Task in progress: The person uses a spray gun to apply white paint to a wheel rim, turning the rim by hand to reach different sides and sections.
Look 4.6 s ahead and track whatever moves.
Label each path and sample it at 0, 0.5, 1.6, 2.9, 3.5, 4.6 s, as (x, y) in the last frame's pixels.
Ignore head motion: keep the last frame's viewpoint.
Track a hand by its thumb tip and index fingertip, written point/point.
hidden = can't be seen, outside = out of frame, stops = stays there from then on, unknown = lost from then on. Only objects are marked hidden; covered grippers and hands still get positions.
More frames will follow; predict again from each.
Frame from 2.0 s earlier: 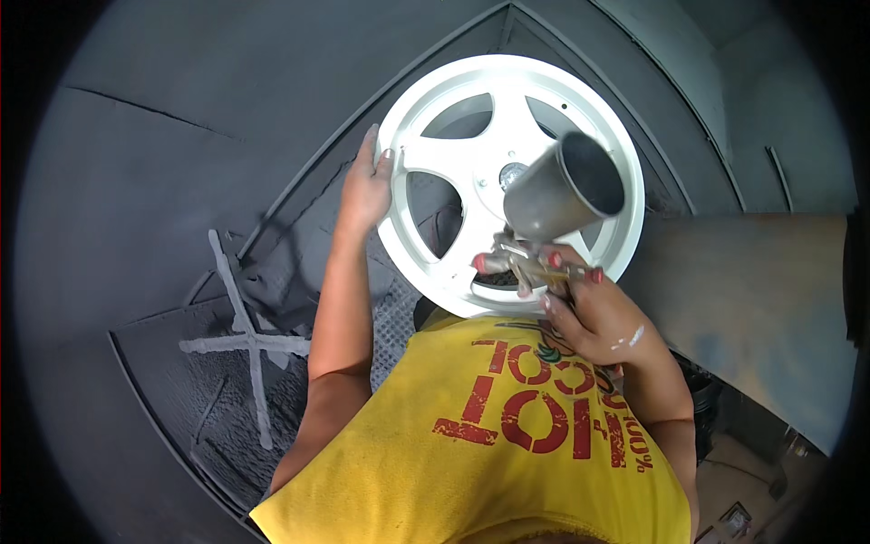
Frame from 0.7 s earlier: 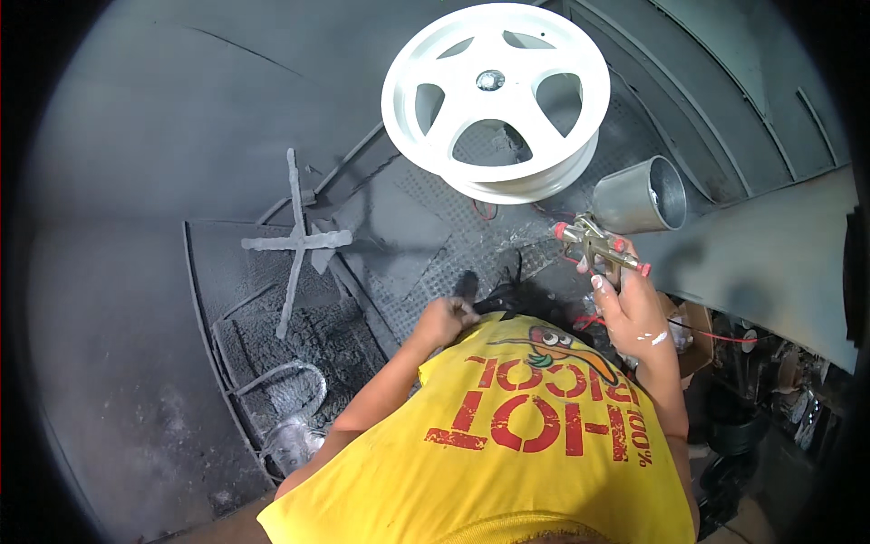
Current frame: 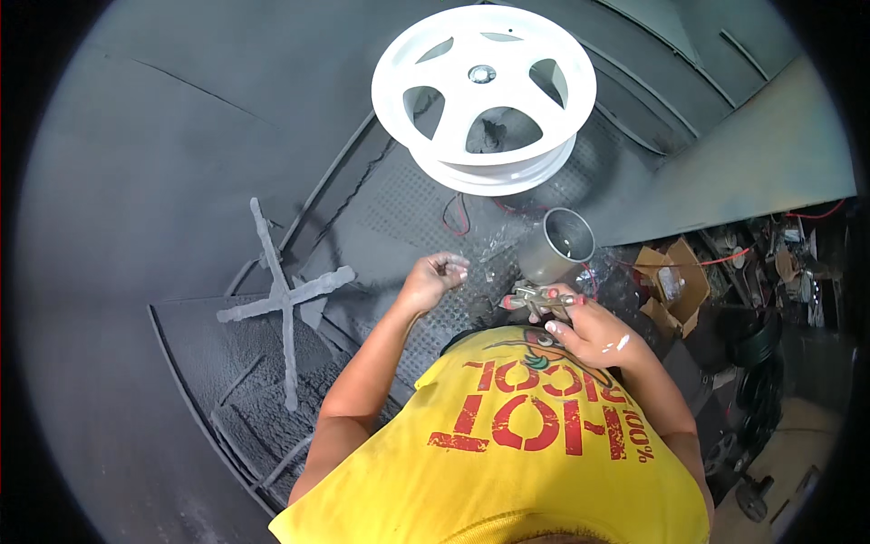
white five-spoke wheel rim: (484, 90) (484, 90) (484, 90) (484, 90) (484, 90) (455, 125)
metal spray gun with paint cup: (546, 286) (669, 146) (532, 254) (446, 199) (473, 184) (516, 164)
left hand: (466, 273)/(468, 264) (520, 388)/(549, 378) (552, 268)/(510, 227) (431, 187)/(426, 179) (414, 196)/(379, 169) (453, 213)/(423, 182)
right hand: (554, 325)/(540, 309) (641, 187)/(633, 177) (550, 283)/(533, 258) (459, 218)/(451, 205) (480, 201)/(473, 188) (512, 176)/(515, 165)

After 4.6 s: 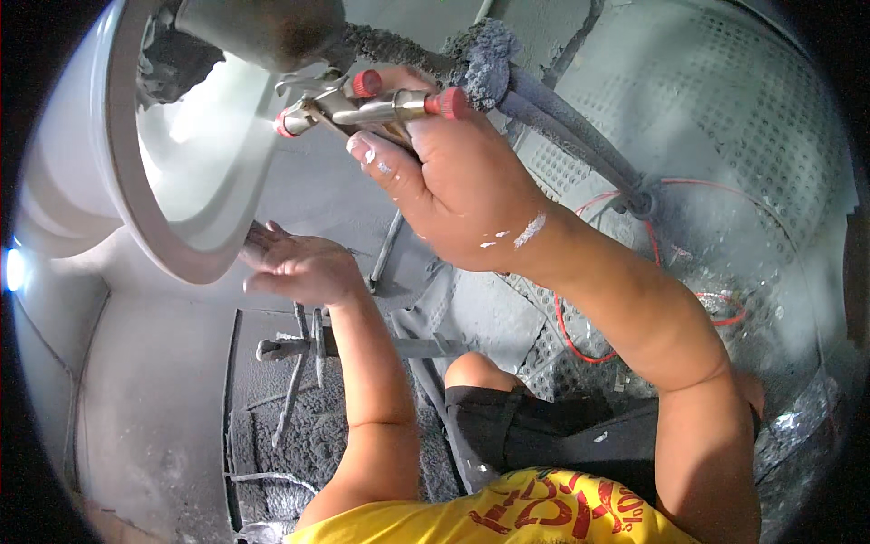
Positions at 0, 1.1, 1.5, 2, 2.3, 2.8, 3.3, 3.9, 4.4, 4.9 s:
white five-spoke wheel rim: (150, 136) (134, 134) (160, 142) (160, 132) (174, 142) (182, 155) (176, 157) (173, 141) (168, 142) (185, 143)
metal spray gun with paint cup: (340, 95) (395, 89) (357, 70) (374, 37) (379, 60) (389, 65) (380, 88) (391, 76) (401, 64) (384, 117)
left hand: (243, 292)/(227, 227) (370, 171)/(305, 96) (237, 286)/(224, 248) (232, 279)/(227, 241) (267, 490)/(167, 370) (264, 498)/(165, 387) (271, 514)/(162, 381) (242, 432)/(178, 333) (250, 436)/(187, 329) (328, 532)/(193, 455)
right hand: (362, 150)/(358, 99) (393, 143)/(376, 90) (386, 127)/(372, 97) (391, 95)/(398, 79) (398, 110)/(388, 70) (413, 102)/(392, 70) (401, 135)/(401, 120) (411, 118)/(412, 107) (416, 118)/(411, 60) (409, 161)/(397, 122)

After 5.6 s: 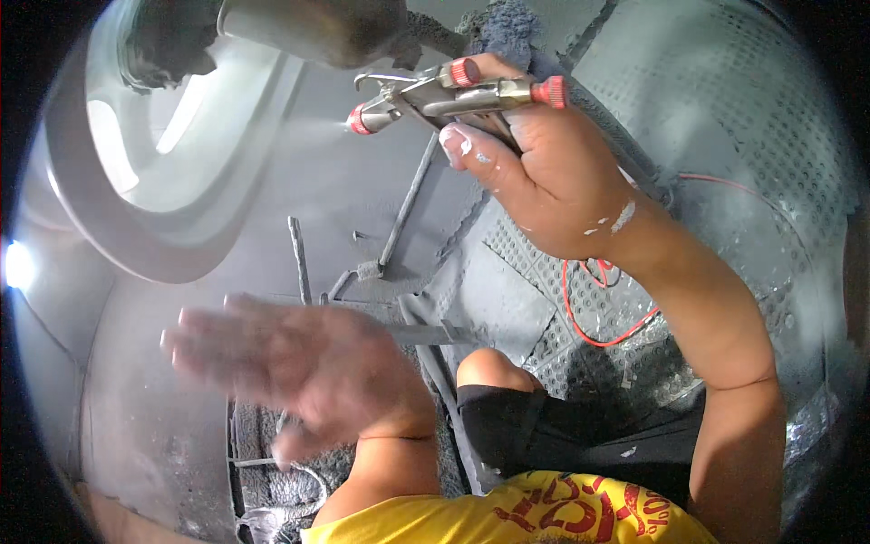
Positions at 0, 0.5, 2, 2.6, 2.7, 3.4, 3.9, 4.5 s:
white five-spoke wheel rim: (160, 136) (161, 144) (148, 133) (294, 44) (303, 27) (326, 8) (321, 3) (453, 7)
metal spray gun with paint cup: (415, 88) (418, 98) (471, 70) outside hidden hidden hidden hidden
left hand: (279, 490)/(180, 369) outside/(200, 464) (266, 371)/(203, 293) (427, 119)/(338, 54) (481, 61)/outside (360, 182)/(341, 176) (344, 218)/(320, 206) (511, 245)/(511, 227)
right hand: (448, 143)/(431, 94) (452, 150)/(436, 103) (492, 140)/(479, 89) outside unknown

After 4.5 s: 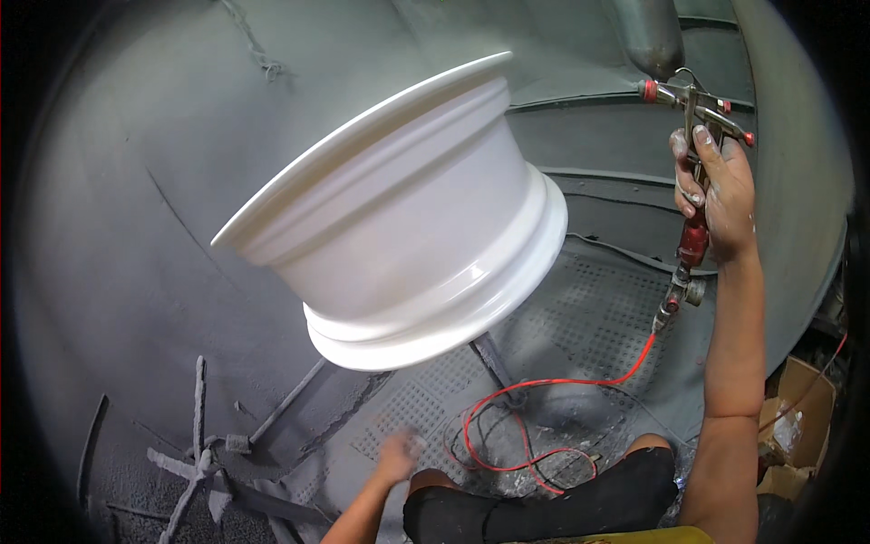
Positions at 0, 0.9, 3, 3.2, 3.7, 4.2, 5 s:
metal spray gun with paint cup: (691, 101) (723, 102) (698, 350) outside outside outside (699, 31)
left hand: (422, 445)/(416, 434) (438, 528)/(438, 520) outside unknown
right hand: (701, 126)/(683, 136) (726, 118)/(707, 119) (746, 446)/(717, 377) unknown

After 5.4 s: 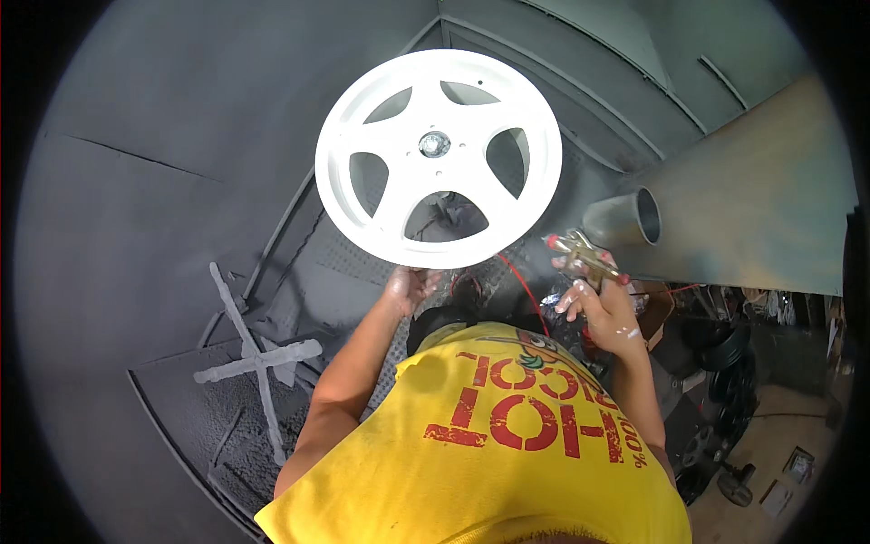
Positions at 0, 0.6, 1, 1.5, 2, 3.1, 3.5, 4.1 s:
metal spray gun with paint cup: (593, 248) (572, 167) (575, 202) (572, 212) (568, 216) (618, 266) (614, 277) (639, 178)
left hand: (414, 252)/(433, 258) (469, 276)/(475, 272) (485, 340)/(503, 316) (493, 221)/(473, 172) (495, 222)/(474, 178) (614, 295)/(625, 273) (614, 304)/(621, 290) (550, 320)/(564, 303)
right hand: (585, 279)/(569, 261) (569, 200)/(560, 201) (576, 237)/(567, 227) (576, 247)/(563, 229) (572, 251)/(559, 228) (605, 301)/(598, 278) (606, 312)/(598, 296) (630, 210)/(620, 189)

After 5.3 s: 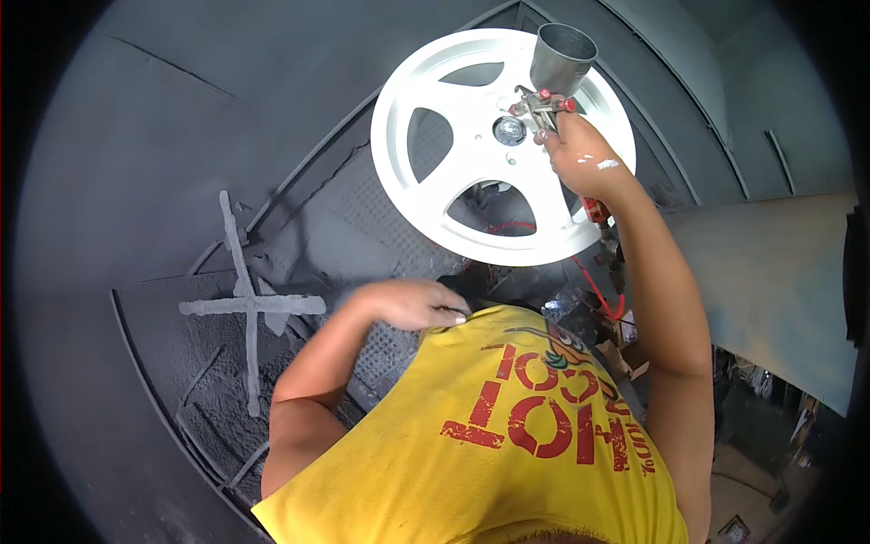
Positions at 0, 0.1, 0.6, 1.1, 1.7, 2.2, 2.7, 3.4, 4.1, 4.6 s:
metal spray gun with paint cup: (546, 102) (539, 107) (608, 159) (647, 266) (608, 323) (651, 329) (678, 240) (686, 214) (681, 204) (675, 195)
left hand: (462, 326)/(470, 316) (448, 290)/(464, 264) (489, 194)/(495, 168) (534, 388)/(571, 357) (547, 400)/(559, 380) (469, 292)/(469, 293) (472, 254)/(477, 255) (440, 242)/(445, 245) (431, 242)/(441, 247) (391, 195)/(402, 193)
right hand: (543, 135)/(553, 140) (540, 136)/(548, 144) (604, 211)/(593, 205) (636, 295)/(629, 274) (594, 337)/(599, 318) (632, 351)/(630, 333) (659, 281)/(661, 263) (665, 249)/(675, 228) (664, 226)/(674, 216) (656, 224)/(667, 207)

